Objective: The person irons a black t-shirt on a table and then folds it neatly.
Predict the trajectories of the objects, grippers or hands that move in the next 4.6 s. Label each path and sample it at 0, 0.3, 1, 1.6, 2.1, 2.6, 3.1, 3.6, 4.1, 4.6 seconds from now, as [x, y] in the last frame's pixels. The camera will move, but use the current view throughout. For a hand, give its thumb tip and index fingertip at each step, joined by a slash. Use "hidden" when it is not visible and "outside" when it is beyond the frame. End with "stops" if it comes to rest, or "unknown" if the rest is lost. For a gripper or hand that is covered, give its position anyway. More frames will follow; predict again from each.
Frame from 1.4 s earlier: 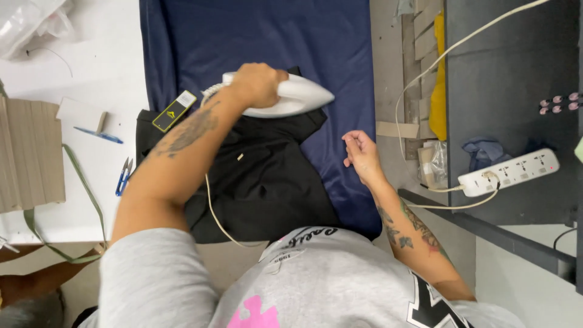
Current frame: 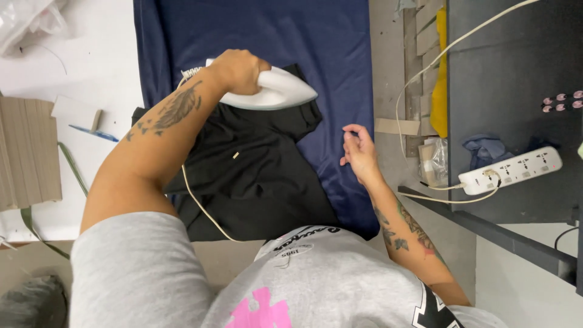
white clothes iron: [264, 89] [256, 97] [278, 81] [194, 221] [260, 200] [296, 152] [314, 178] [257, 237] [338, 152] [244, 227]
black t-shirt: [248, 171] [248, 171] [248, 171] [245, 145] [249, 137] [249, 133] [249, 133] [251, 133] [252, 143] [258, 141]
left hand: [260, 89]/[262, 78] [245, 102]/[256, 92] [272, 81]/[284, 72] [193, 220]/[184, 219] [263, 196]/[249, 189] [299, 146]/[285, 133] [312, 180]/[312, 159] [248, 248]/[240, 235] [339, 150]/[338, 134] [236, 235]/[225, 218]
right hand: [348, 134]/[344, 130] [309, 121]/[313, 112] [363, 99]/[353, 98] [245, 36]/[241, 29] [331, 184]/[344, 179] [350, 188]/[358, 181] [359, 191]/[360, 186] [350, 123]/[361, 110] [397, 96]/[398, 95] [301, 192]/[293, 170]

